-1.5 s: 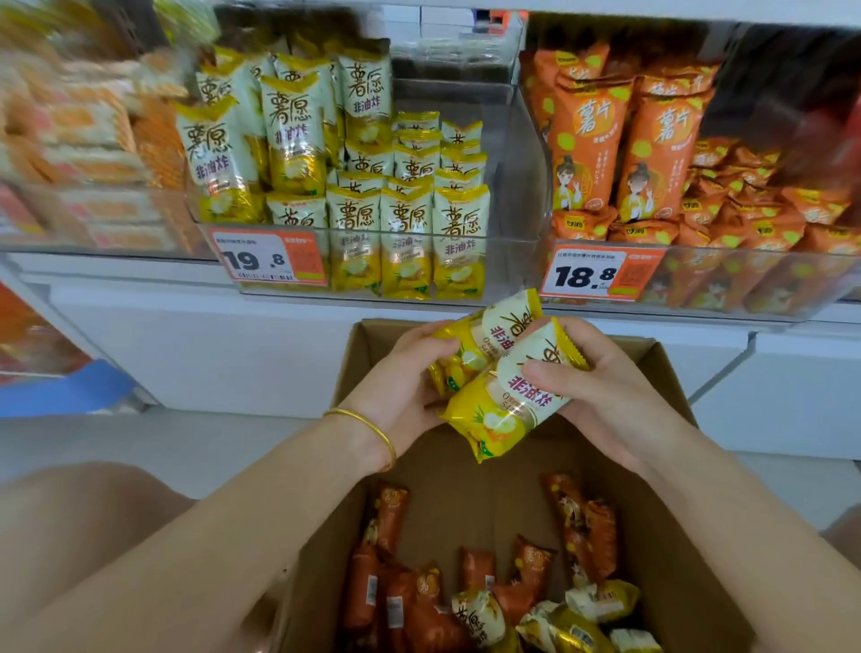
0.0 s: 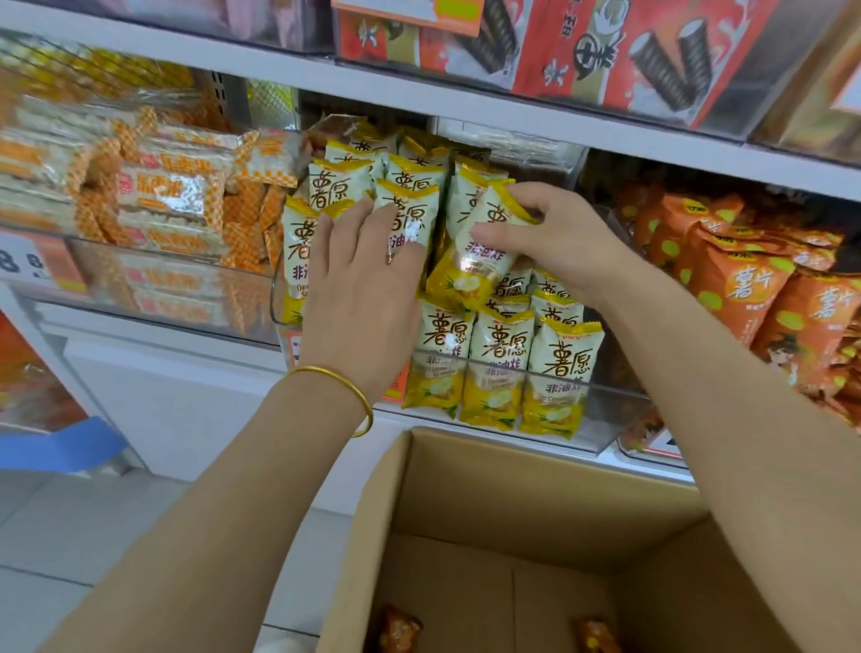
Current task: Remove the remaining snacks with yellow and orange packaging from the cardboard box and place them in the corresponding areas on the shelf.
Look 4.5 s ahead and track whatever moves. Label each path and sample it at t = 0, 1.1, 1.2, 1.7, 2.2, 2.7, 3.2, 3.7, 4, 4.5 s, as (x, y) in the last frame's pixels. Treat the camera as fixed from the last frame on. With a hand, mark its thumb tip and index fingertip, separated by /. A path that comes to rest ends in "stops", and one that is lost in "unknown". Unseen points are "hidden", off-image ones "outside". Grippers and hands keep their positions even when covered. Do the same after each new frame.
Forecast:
yellow and white chip pack: (480, 249) (460, 240) (463, 235) (466, 242) (459, 247) (462, 245) hidden hidden hidden hidden
yellow and white chip pack: (470, 202) (476, 183) (480, 179) (480, 184) stops
left hand: (389, 291)/(400, 262) (391, 280)/(399, 260) (391, 282)/(399, 260) (377, 296)/(397, 257) (380, 292)/(396, 259) (382, 286)/(398, 257) (548, 638)/(546, 612) outside outside outside
right hand: (466, 232)/(476, 208) (428, 278)/(479, 226) (434, 276)/(482, 226) (456, 226)/(493, 216) (437, 244)/(476, 218) (435, 258)/(495, 211) (638, 591)/(625, 575) outside outside outside

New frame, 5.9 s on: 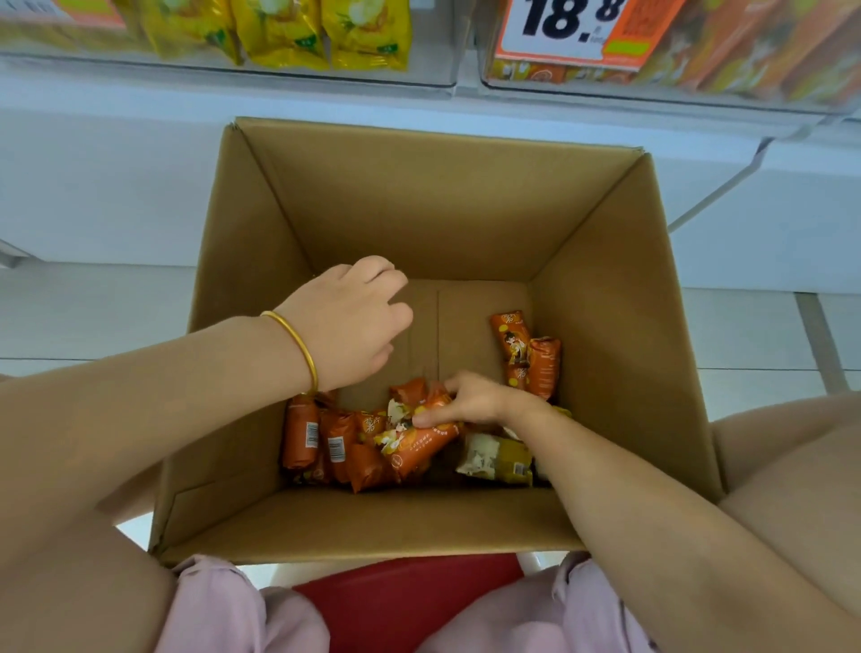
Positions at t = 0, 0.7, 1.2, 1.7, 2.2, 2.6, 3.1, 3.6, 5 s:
orange chip pack: (420, 434) (459, 309) (502, 222) (529, 201) (652, 76) (675, 110) (682, 127) hidden outside
orange chip pack: (408, 400) (441, 216) (416, 213) (447, 167) (498, 103) (511, 137) outside hidden outside
left hand: (400, 332)/(412, 302) (469, 301)/(464, 236) (442, 165)/(426, 191) (446, 143)/(459, 178) (508, 101)/(511, 136) (523, 163)/(501, 110) outside outside outside
right hand: (415, 417)/(430, 409) (455, 336)/(454, 251) (510, 254)/(497, 184) (536, 227)/(521, 165) (689, 97)/(565, 68) (618, 140)/(638, 11) (611, 206)/(577, 90) outside outside

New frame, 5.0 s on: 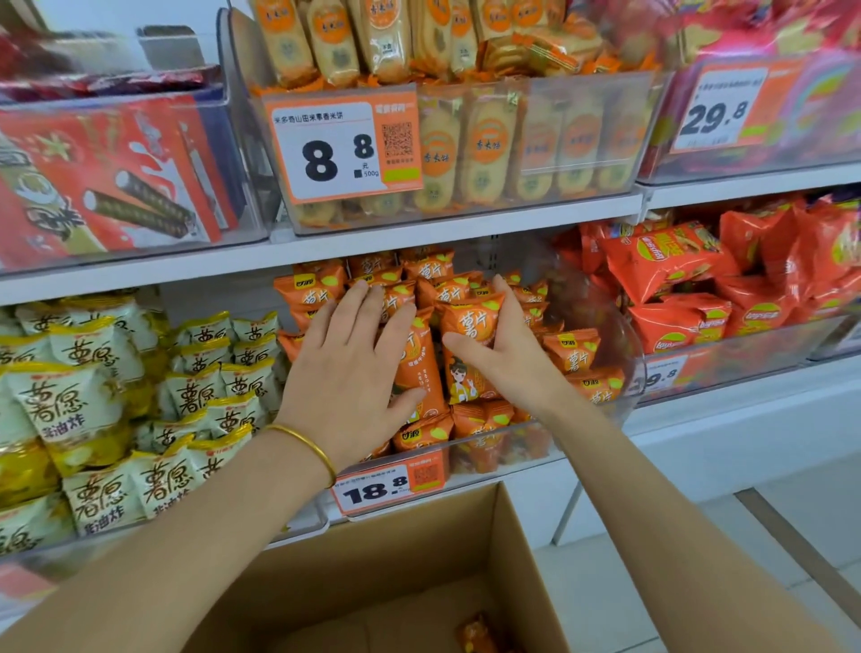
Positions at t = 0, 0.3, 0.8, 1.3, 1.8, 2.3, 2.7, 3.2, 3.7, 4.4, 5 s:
left hand: (416, 390)/(394, 308) (411, 394)/(387, 309) (407, 394)/(386, 311) (398, 419)/(410, 319) (398, 415)/(409, 326) (392, 416)/(406, 327) (388, 419)/(401, 327) (393, 422)/(404, 335) outside outside outside
right hand: (443, 333)/(497, 270) (428, 338)/(474, 280) (454, 372)/(504, 294) (451, 369)/(492, 297) (454, 375)/(514, 294) (456, 372)/(498, 299) (454, 377)/(504, 295) (461, 376)/(526, 297) outside/(444, 612) outside/(462, 636) outside

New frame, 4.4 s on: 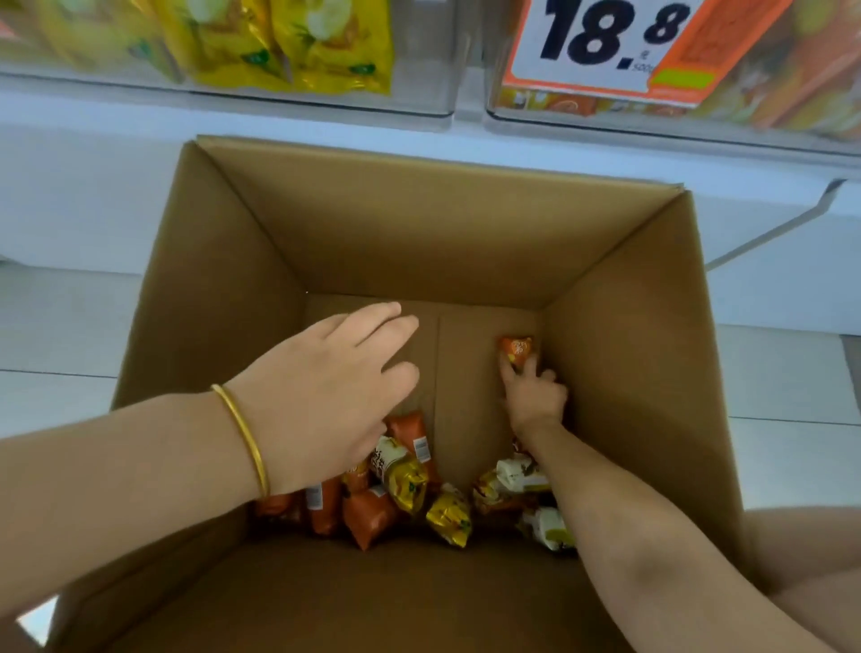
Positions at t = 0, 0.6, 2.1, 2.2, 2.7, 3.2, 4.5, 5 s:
orange chip pack: (517, 354) (514, 362) (372, 275) (376, 272) (281, 185) (356, 177) hidden outside
orange chip pack: (551, 398) (551, 398) (530, 240) (516, 242) (347, 347) hidden hidden outside
left hand: (351, 445)/(377, 383) (371, 448)/(386, 394) (406, 273)/(433, 288) (413, 262)/(449, 282) (347, 177)/(376, 200) (394, 189)/(383, 149) outside outside
right hand: (509, 393)/(503, 350) (505, 382)/(501, 367) (589, 133)/(576, 143) (571, 150)/(563, 165) (417, 344)/(398, 246) (492, 214)/(420, 153) outside outside

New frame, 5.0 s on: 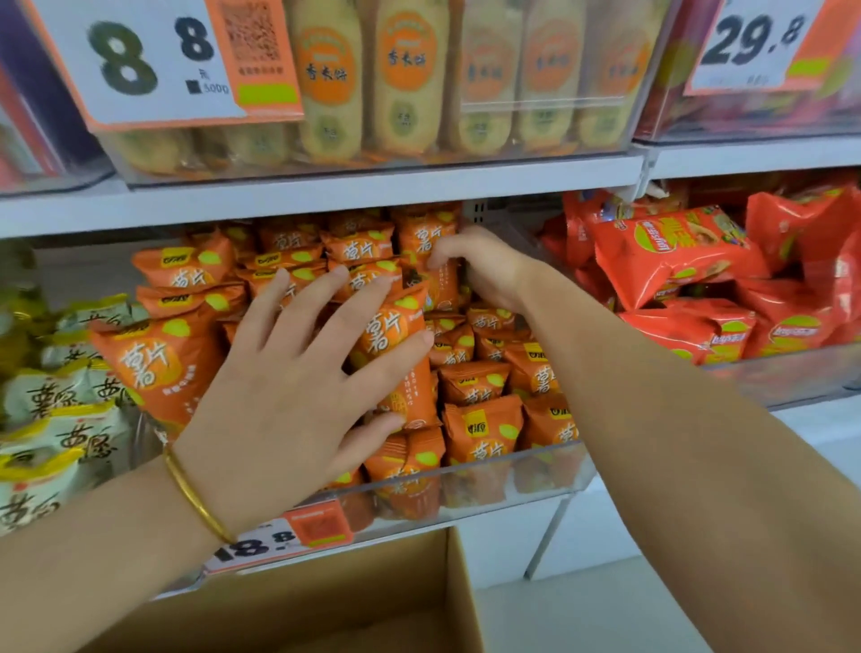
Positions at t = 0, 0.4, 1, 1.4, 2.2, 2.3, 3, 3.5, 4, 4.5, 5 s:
orange chip pack: (430, 263) (463, 262) (420, 238) (424, 239) (424, 240) (428, 241) (389, 256) hidden hidden hidden hidden
left hand: (393, 408)/(407, 327) (392, 405)/(406, 324) (395, 402)/(410, 323) (392, 405)/(409, 325) (395, 402)/(410, 323) (394, 404)/(412, 323) (343, 548)/(372, 440) outside outside outside outside
right hand: (419, 275)/(410, 259) (441, 269)/(445, 250) (409, 254)/(427, 229) (413, 270)/(443, 237) (408, 276)/(449, 210) (408, 280)/(454, 220) (455, 516)/(487, 399) outside outside outside outside

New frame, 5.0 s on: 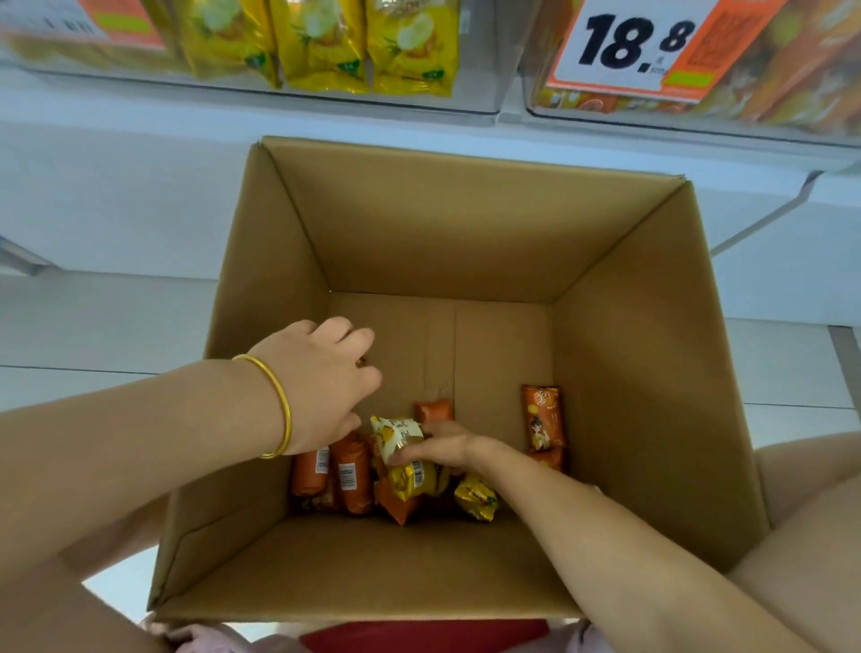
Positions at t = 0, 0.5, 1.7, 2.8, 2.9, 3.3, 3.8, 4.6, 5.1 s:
yellow and white chip pack: (402, 455) (530, 277) outside hidden hidden outside outside outside outside
yellow and white chip pack: (433, 474) (438, 270) (373, 70) hidden hidden hidden hidden hidden hidden
left hand: (368, 411)/(386, 366) (464, 254)/(467, 254) (434, 40)/outside unknown
right hand: (385, 456)/(407, 430) (529, 283)/(435, 269) (511, 10)/(422, 20) unknown

